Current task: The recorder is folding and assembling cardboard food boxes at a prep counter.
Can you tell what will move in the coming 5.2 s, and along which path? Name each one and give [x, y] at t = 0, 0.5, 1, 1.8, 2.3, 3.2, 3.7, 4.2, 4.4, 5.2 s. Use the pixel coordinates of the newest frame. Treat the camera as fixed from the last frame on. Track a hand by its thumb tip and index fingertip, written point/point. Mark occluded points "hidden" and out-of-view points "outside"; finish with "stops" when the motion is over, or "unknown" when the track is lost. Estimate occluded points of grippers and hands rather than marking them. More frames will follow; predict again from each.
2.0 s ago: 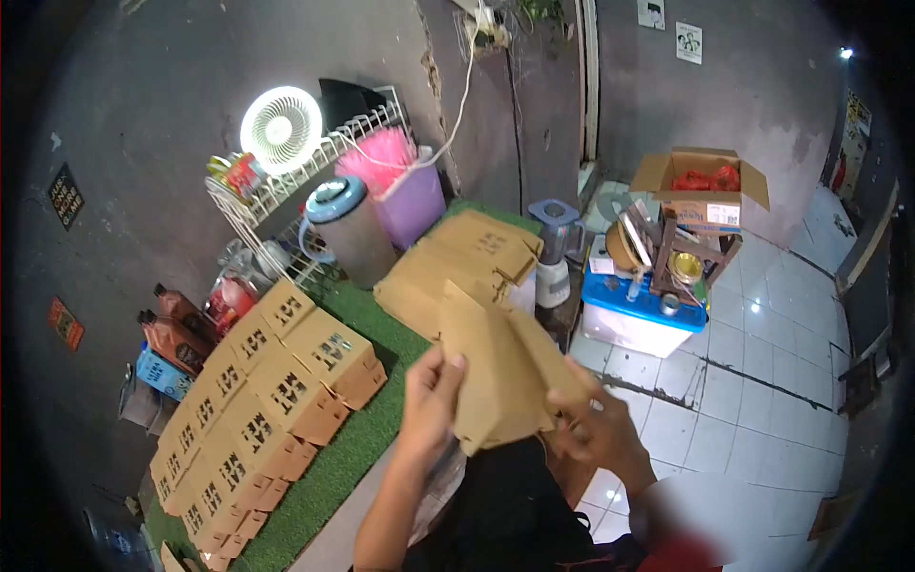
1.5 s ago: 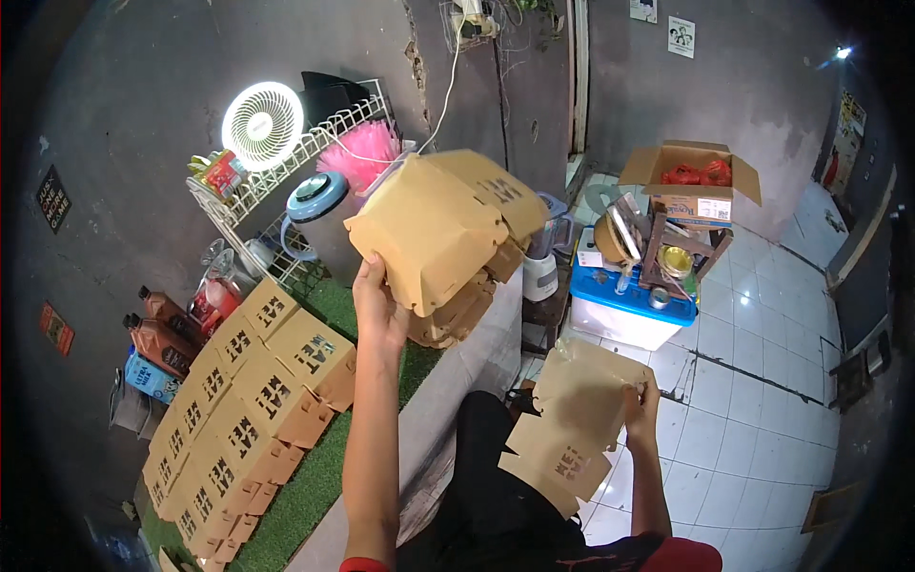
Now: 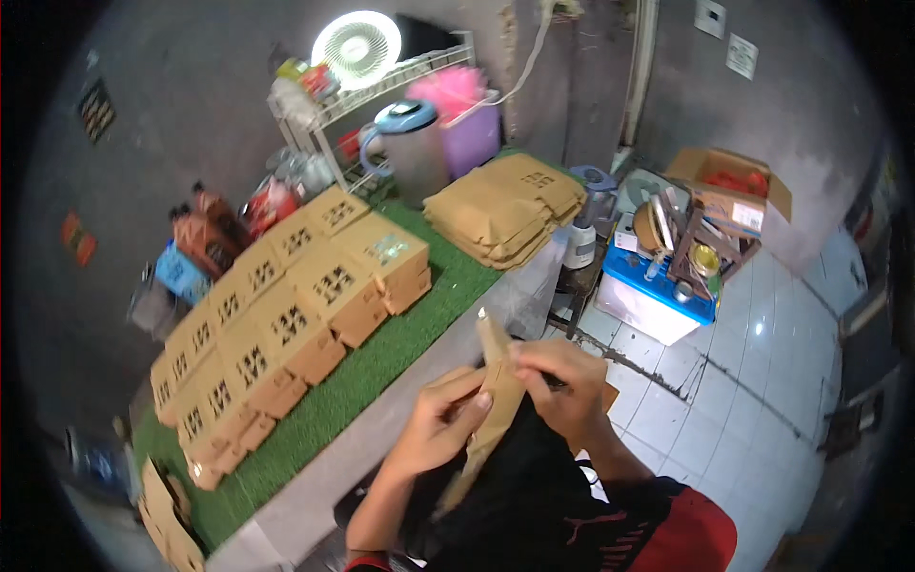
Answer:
brown cardboard EAT ME food box: [492, 400] [404, 501] [401, 517] [409, 501] [408, 503] [392, 488] [369, 478] [359, 485] [361, 493] [358, 502]
left hand: [485, 402]/[496, 376] [400, 450]/[408, 447] [399, 502]/[379, 467] [420, 509]/[377, 477] [419, 513]/[390, 474] [383, 483]/[385, 460] [389, 478]/[384, 469] [418, 492]/[391, 474] [411, 493]/[386, 474] [417, 519]/[409, 495]
right hand: [518, 369]/[518, 355] [428, 448]/[410, 447] [388, 458]/[376, 449] [390, 467]/[381, 457] [391, 474]/[375, 455] [426, 495]/[402, 480] [387, 473]/[386, 459] [396, 490]/[352, 439] [406, 494]/[361, 465] [393, 488]/[385, 472]

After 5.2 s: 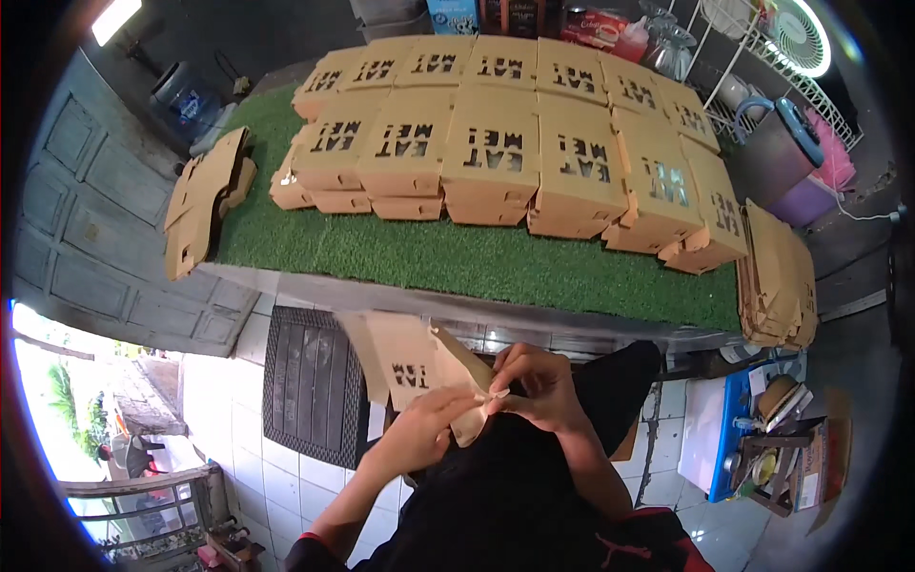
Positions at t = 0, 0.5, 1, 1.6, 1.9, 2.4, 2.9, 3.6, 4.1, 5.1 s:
brown cardboard EAT ME food box: [426, 372] [456, 382] [423, 405] [455, 375] [451, 365] [455, 390] [461, 389] [468, 394] [469, 398] [459, 406]
left hand: [450, 426]/[472, 404] [467, 418]/[474, 419] [485, 428]/[483, 429] [493, 458]/[488, 404] [494, 452]/[490, 411] [491, 436]/[492, 412] [466, 412]/[476, 410] [473, 416]/[482, 415] [479, 417]/[481, 416] [491, 422]/[500, 428]
right hand: [487, 410]/[497, 387] [487, 455]/[487, 430] [497, 421]/[504, 417] [489, 438]/[501, 397] [492, 429]/[500, 392] [492, 392]/[491, 368] [491, 405]/[484, 394] [502, 419]/[494, 409] [510, 422]/[501, 411] [506, 443]/[507, 426]

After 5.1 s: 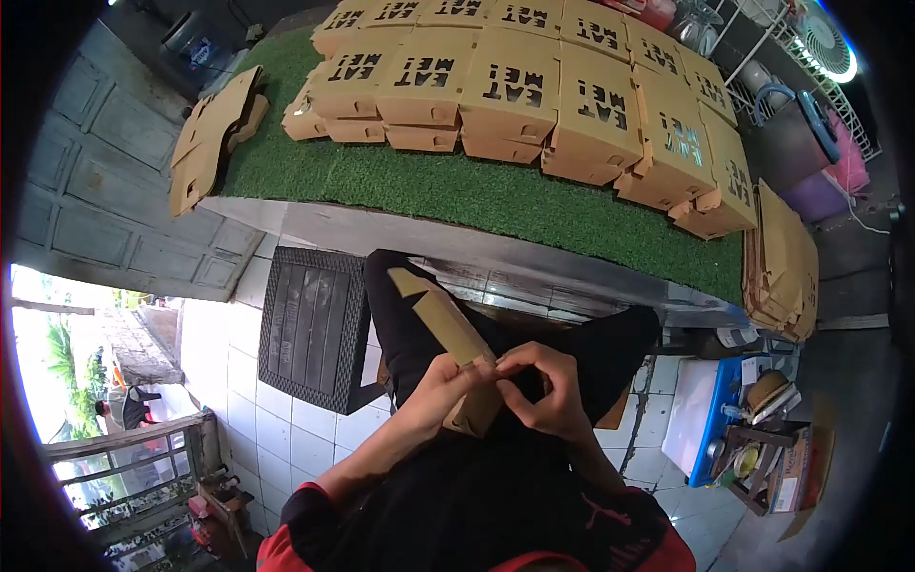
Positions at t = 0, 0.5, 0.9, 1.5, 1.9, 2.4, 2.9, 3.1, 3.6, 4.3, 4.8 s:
brown cardboard EAT ME food box: [457, 343] [445, 326] [452, 363] [462, 327] [452, 320] [453, 326] [436, 309] [420, 316] [418, 320] [411, 320] [439, 319]
left hand: [488, 363]/[496, 370] [505, 379]/[496, 366] [413, 307]/[436, 322] [480, 341]/[473, 340] [473, 336]/[467, 332] [477, 337]/[475, 336] [468, 329]/[469, 324] [468, 333]/[467, 326] [469, 330]/[466, 320] [459, 378]/[456, 372] [485, 351]/[471, 353]
right hand: [501, 386]/[504, 368] [478, 340]/[477, 298] [480, 335]/[478, 323] [510, 326]/[511, 321] [495, 322]/[500, 318] [490, 323]/[495, 320] [473, 346]/[488, 335] [487, 338]/[492, 326] [474, 348]/[481, 338] [502, 335]/[479, 309] [496, 303]/[501, 304]

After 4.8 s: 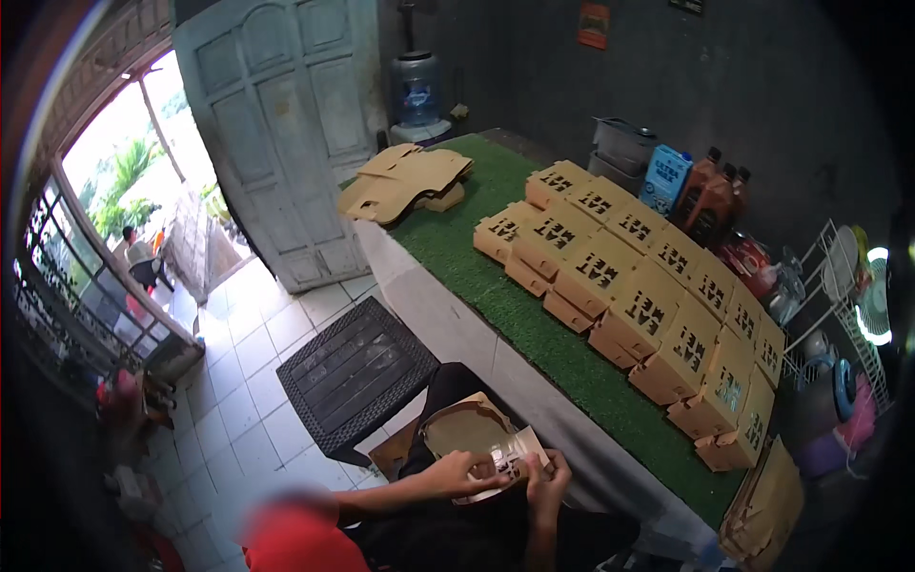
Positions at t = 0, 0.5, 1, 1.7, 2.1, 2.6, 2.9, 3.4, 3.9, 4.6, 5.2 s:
brown cardboard EAT ME food box: [483, 440] [503, 446] [533, 467] [531, 470] [522, 462] [522, 461] [524, 460] [522, 459] [527, 464] [505, 478] [491, 489]
left hand: [504, 482]/[487, 479] [527, 491]/[514, 492] [516, 494]/[515, 493] [510, 510]/[510, 515] [510, 508]/[513, 509] [511, 504]/[516, 503] [513, 502]/[512, 506] [504, 504]/[512, 500] [502, 510]/[511, 512] [472, 492]/[474, 458] [453, 501]/[454, 480]
right hand: [532, 453]/[533, 457] [547, 476]/[541, 476] [547, 501]/[541, 506] [527, 516]/[530, 521] [521, 513]/[522, 519] [517, 507]/[525, 510] [526, 507]/[533, 509] [506, 515]/[520, 511] [505, 519]/[527, 501] [499, 510]/[535, 499] [495, 524]/[518, 525]

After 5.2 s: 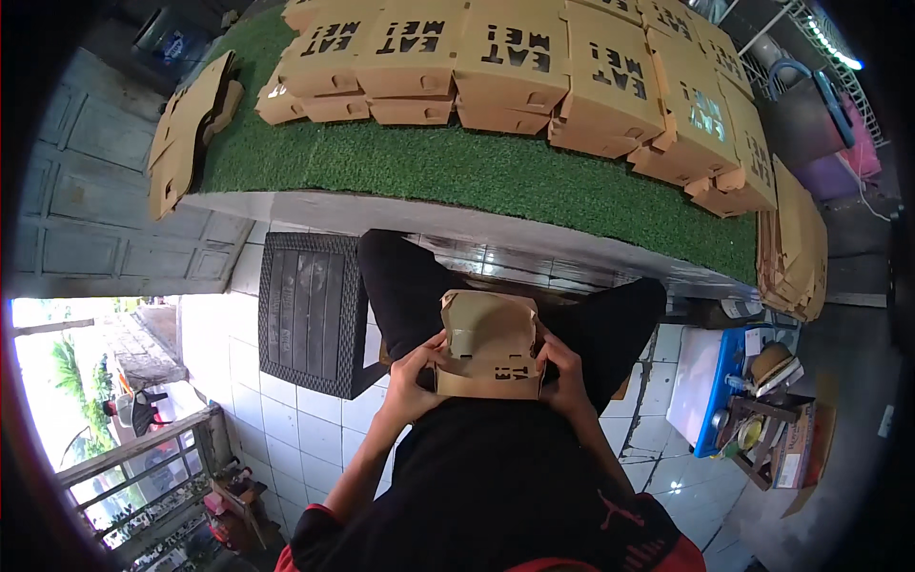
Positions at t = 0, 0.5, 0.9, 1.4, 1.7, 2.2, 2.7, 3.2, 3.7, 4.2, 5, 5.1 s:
brown cardboard EAT ME food box: [488, 346] [482, 348] [478, 349] [478, 343] [479, 342] [475, 335] [478, 310] [523, 313] [530, 289] [523, 281] [494, 398] [484, 411]
left hand: [461, 384]/[446, 364] [457, 382]/[442, 361] [456, 379]/[437, 360] [451, 370]/[436, 349] [459, 370]/[436, 342] [459, 363]/[434, 343] [454, 339]/[422, 302] [458, 338]/[414, 284] [458, 330]/[407, 279] [494, 356]/[378, 193] [431, 388]/[414, 305] [411, 402]/[403, 324]
right hand: [518, 379]/[540, 366] [515, 376]/[539, 368] [515, 377]/[535, 369] [511, 375]/[536, 360] [510, 374]/[535, 361] [508, 361]/[524, 334] [519, 337]/[542, 303] [637, 316]/[612, 293] [571, 324]/[635, 272] [563, 353]/[631, 270] [570, 441]/[603, 437] [559, 451]/[594, 458]

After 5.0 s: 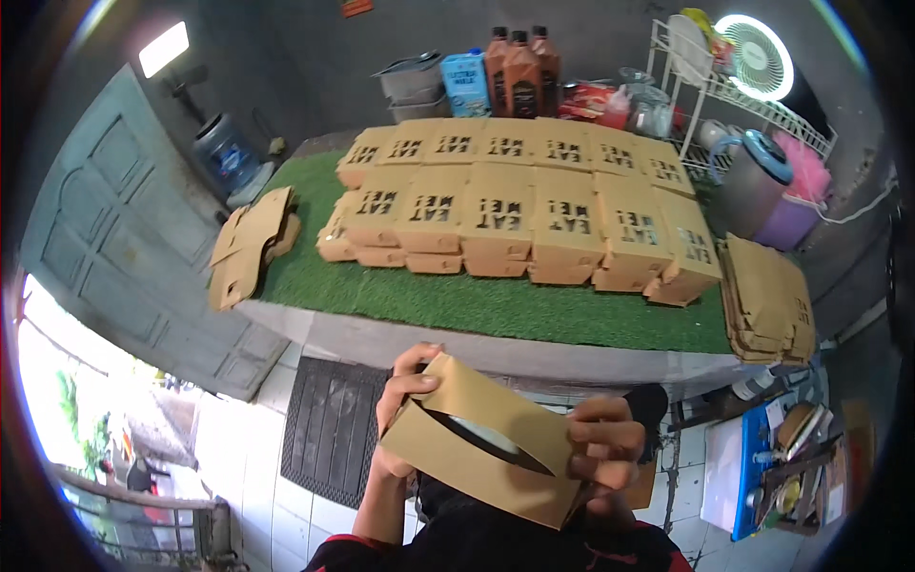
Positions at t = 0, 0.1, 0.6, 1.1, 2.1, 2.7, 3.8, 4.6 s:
brown cardboard EAT ME food box: [483, 440] [476, 449] [433, 448] [434, 446] [517, 422] [522, 399] [429, 358] [307, 212]
left hand: [440, 438]/[430, 381] [426, 447]/[423, 392] [391, 451]/[385, 391] [378, 457]/[365, 402] [505, 472]/[482, 376] [446, 382]/[476, 343] [369, 438]/[375, 367] [282, 228]/[290, 235]
right hand: [544, 473]/[569, 466] [537, 483]/[563, 483] [482, 507]/[486, 473] [485, 516]/[480, 460] [529, 453]/[560, 399] [583, 400]/[563, 343] [472, 352]/[471, 338] [529, 399]/[528, 384]

